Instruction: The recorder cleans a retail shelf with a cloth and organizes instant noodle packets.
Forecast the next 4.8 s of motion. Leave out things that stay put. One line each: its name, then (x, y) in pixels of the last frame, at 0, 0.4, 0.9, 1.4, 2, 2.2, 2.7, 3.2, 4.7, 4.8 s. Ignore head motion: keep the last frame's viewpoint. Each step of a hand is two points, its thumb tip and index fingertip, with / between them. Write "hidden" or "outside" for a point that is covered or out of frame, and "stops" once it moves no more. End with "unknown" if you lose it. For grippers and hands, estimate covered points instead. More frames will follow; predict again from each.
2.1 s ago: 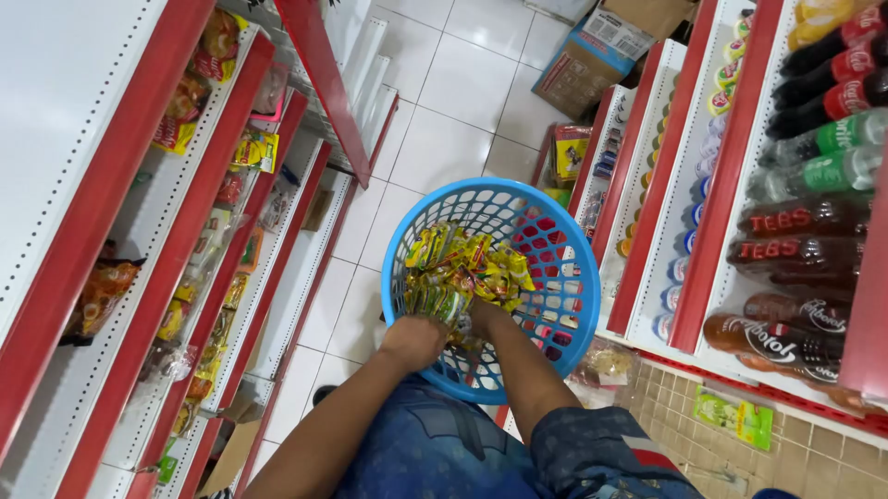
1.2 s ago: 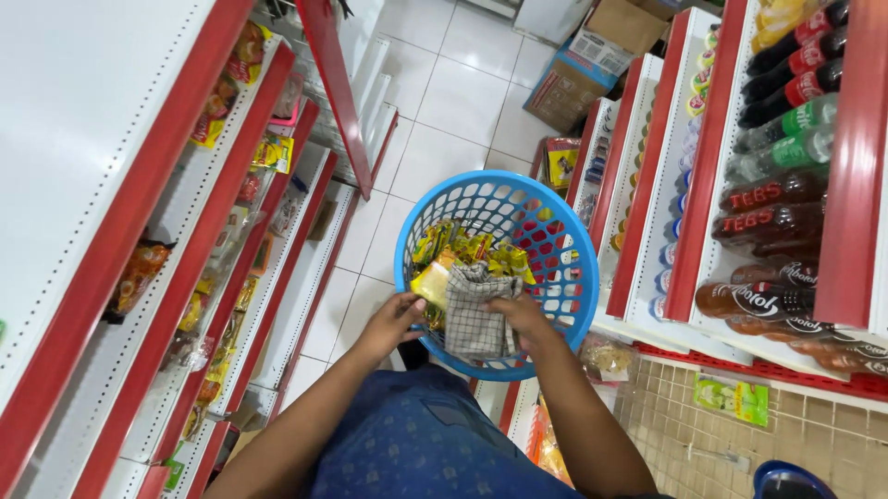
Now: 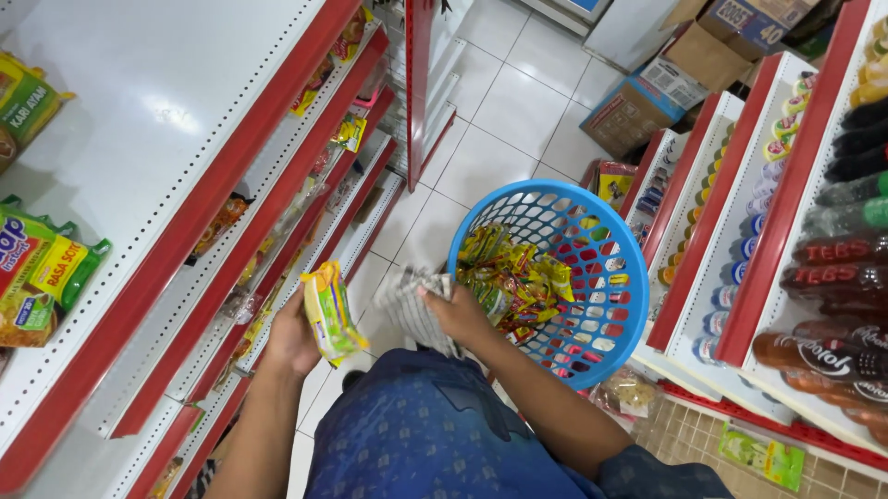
white checkered cloth: (416, 308) (353, 278) (348, 355) (243, 252) (133, 123) (127, 120) (107, 130) (83, 130) (552, 282) (529, 284)
yellow Sedaap noodle packet: (332, 315) (354, 316) (325, 345) (240, 234) (71, 87) (58, 96) (39, 105) (39, 97) stops
left hand: (299, 289)/(324, 281) (343, 255)/(367, 250) (321, 317)/(341, 317) (135, 315)/(148, 262) (71, 203)/(36, 190) (75, 149)/(52, 136) (89, 145)/(41, 139) (89, 150)/(40, 141) (450, 339)/(450, 330) (457, 334)/(461, 326)
right hand: (417, 301)/(423, 313) (360, 309)/(349, 266) (334, 356)/(313, 293) (216, 247)/(197, 209) (56, 107)/(32, 74) (52, 117)/(14, 84) (27, 109)/(21, 75) (16, 103)/(6, 49) (547, 287)/(572, 273) (527, 292)/(551, 271)

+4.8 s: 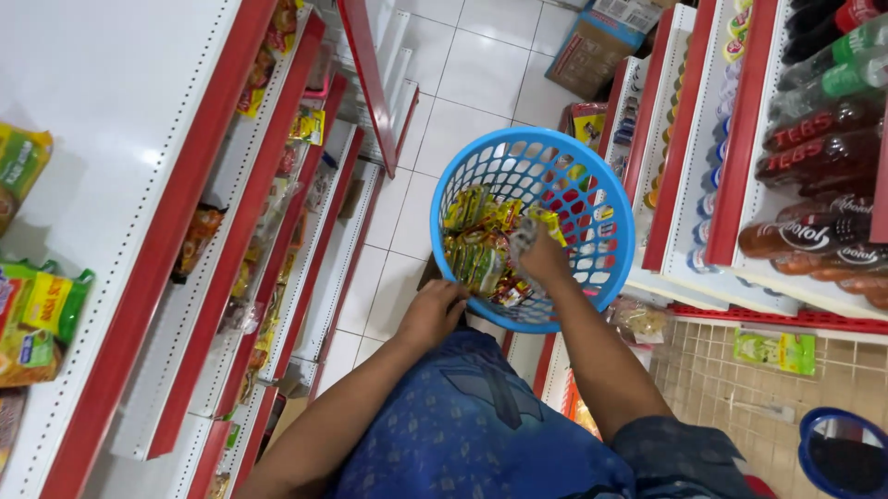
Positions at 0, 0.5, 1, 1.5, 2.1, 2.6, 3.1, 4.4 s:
white checkered cloth: (523, 241) (524, 265) (524, 286) (442, 292) (337, 349) (306, 299) (397, 350) (134, 142)
yellow Sedaap noodle packet: hidden hidden (481, 283) (373, 256) (319, 299) (383, 317) (306, 323) (61, 128)
left hand: (463, 304)/(465, 296) (468, 284)/(468, 279) (478, 277)/(473, 266) (357, 244)/(380, 238) (286, 306)/(335, 286) (316, 304)/(345, 282) (235, 369)/(265, 333) (69, 203)/outside
right hand: (523, 249)/(542, 223) (484, 272)/(477, 247) (515, 282)/(530, 259) (442, 277)/(435, 268) (364, 364)/(340, 332) (337, 318)/(286, 290) (374, 354)/(363, 344) (42, 150)/(11, 118)

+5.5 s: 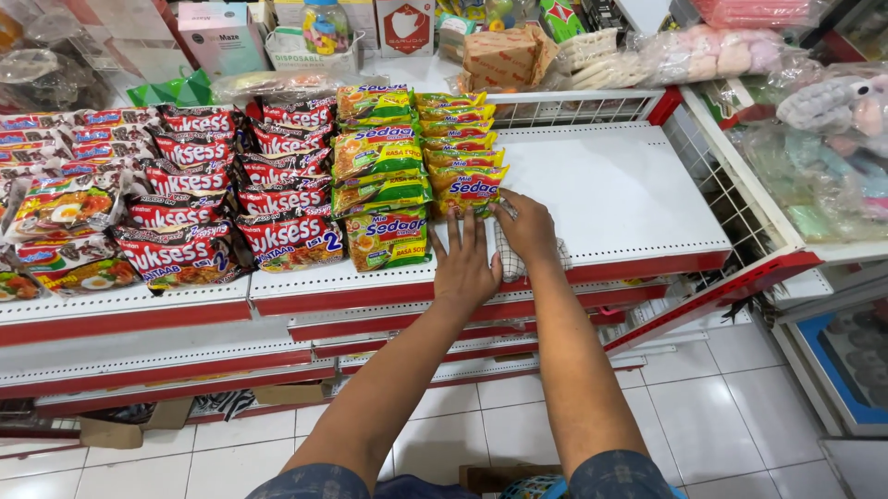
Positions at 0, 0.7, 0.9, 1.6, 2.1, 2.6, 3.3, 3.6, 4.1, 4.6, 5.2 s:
white checkered cloth: (513, 255) (535, 380) (497, 484) outside hidden hidden outside outside outside outside outside
yellow Sedaap noodle packet: hidden hidden hidden hidden hidden hidden hidden outside (577, 498) (491, 449) (467, 409)
left hand: (496, 255)/(476, 218) (520, 407)/(531, 347) (498, 465)/(502, 440) outside outside outside outside outside (569, 476)/(570, 477) (479, 423)/(496, 434) (452, 383)/(476, 400)
right hand: (490, 207)/(498, 191) (589, 380)/(556, 358) (549, 487)/(512, 461) outside outside/(547, 495) outside outside outside outside outside/(582, 496) outside

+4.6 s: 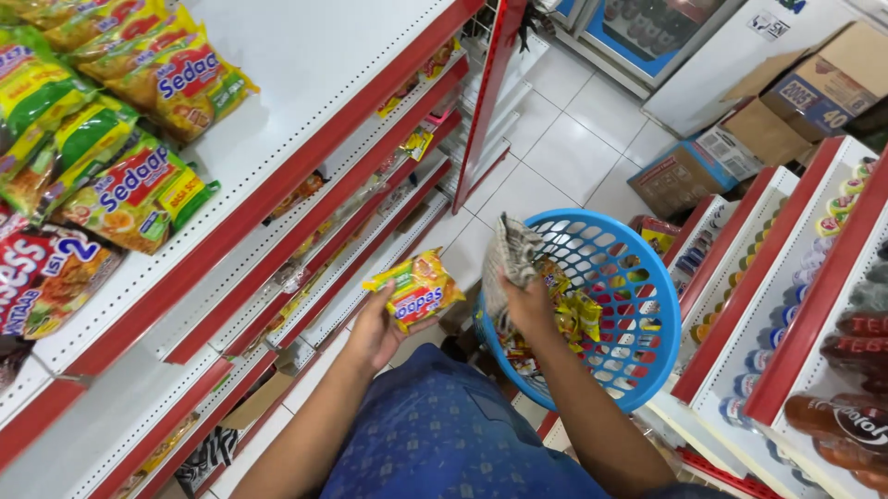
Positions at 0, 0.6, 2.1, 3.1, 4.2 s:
white checkered cloth: (511, 263) (471, 276) (344, 177) (289, 117) (284, 105)
yellow Sedaap noodle packet: (416, 290) (378, 281) (267, 142) (192, 82) (195, 67)
left hand: (390, 280)/(414, 277) (349, 273)/(380, 268) (256, 172)/(229, 158) (262, 138)/(223, 101) (260, 121)/(211, 86)
right hand: (501, 275)/(503, 262) (505, 272)/(494, 257) (305, 156)/(294, 122) (230, 92)/(220, 48) (227, 80)/(232, 61)

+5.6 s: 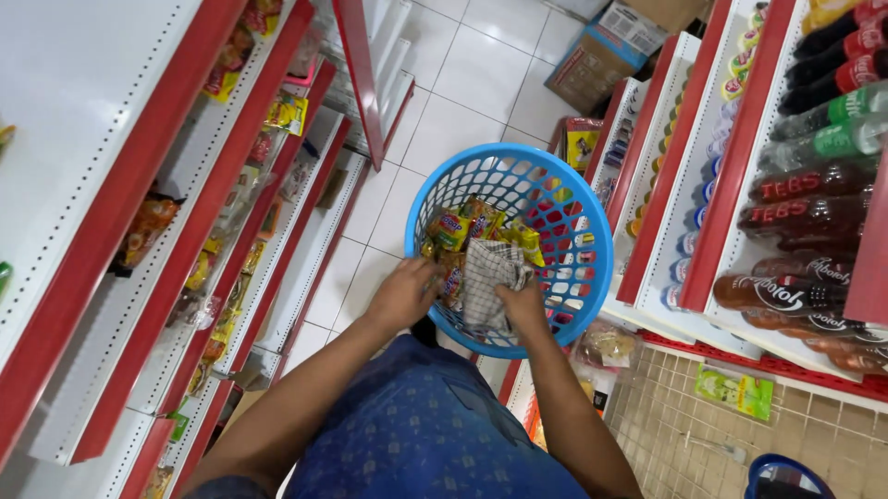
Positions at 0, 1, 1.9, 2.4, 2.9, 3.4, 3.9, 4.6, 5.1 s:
white checkered cloth: (490, 281) hidden (552, 283) (487, 231) (268, 306) (291, 272) (239, 420) (311, 294) (125, 162)
yellow Sedaap noodle packet: hidden hidden (501, 292) (391, 259) (321, 327) (238, 319) (202, 347) (267, 318) (9, 164)
left hand: (440, 283)/(440, 272) (448, 254)/(450, 249) (483, 244)/(471, 219) (387, 290)/(376, 258) (276, 309)/(309, 291) (220, 335)/(229, 313) (111, 389)/(183, 326) (285, 376)/(229, 294) (90, 255)/(22, 216)
right hand: (496, 288)/(514, 271) (444, 269)/(439, 252) (545, 268)/(541, 261) (498, 226)/(496, 219) (300, 332)/(263, 303) (309, 271)/(315, 272) (266, 404)/(233, 394) (263, 314)/(233, 297) (51, 166)/(2, 126)

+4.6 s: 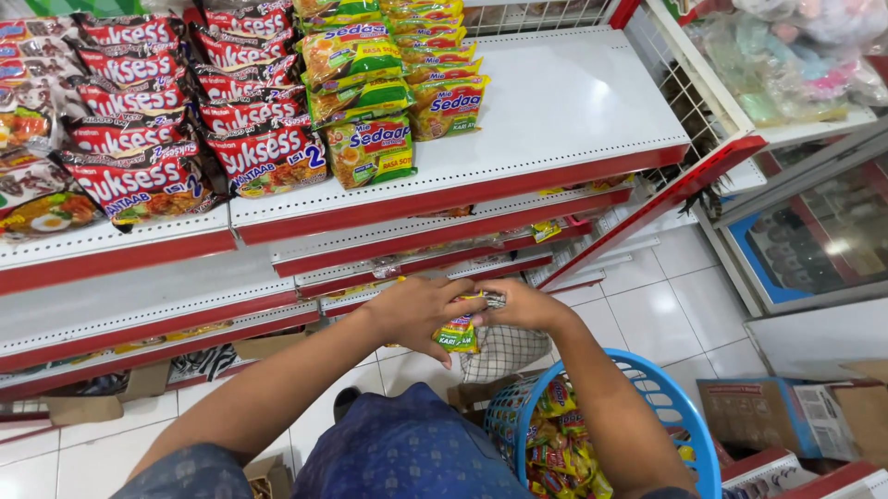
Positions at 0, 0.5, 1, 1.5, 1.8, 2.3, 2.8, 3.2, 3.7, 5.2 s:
white checkered cloth: (502, 347) (514, 204) (493, 150) (499, 171) (501, 177) (515, 232) (463, 373) (478, 414) (601, 474) (580, 438)
yellow Sedaap noodle packet: (455, 327) (468, 156) (446, 121) (434, 123) stops
left hand: (449, 370)/(482, 301) (463, 222)/(481, 191) (465, 175)/(460, 144) (456, 171)/(456, 141) (452, 165)/(452, 140) (465, 191)/(459, 157) (460, 336)/(463, 335) (490, 385)/(490, 392) (555, 401)/(559, 395) (558, 361)/(563, 363)
right hand: (473, 326)/(461, 299) (493, 178)/(496, 149) (467, 131)/(477, 91) (490, 164)/(503, 134) (487, 165)/(509, 144) (550, 201)/(525, 209) (475, 373)/(465, 366) (492, 425)/(495, 418) (584, 470)/(605, 473) (584, 431)/(588, 397)

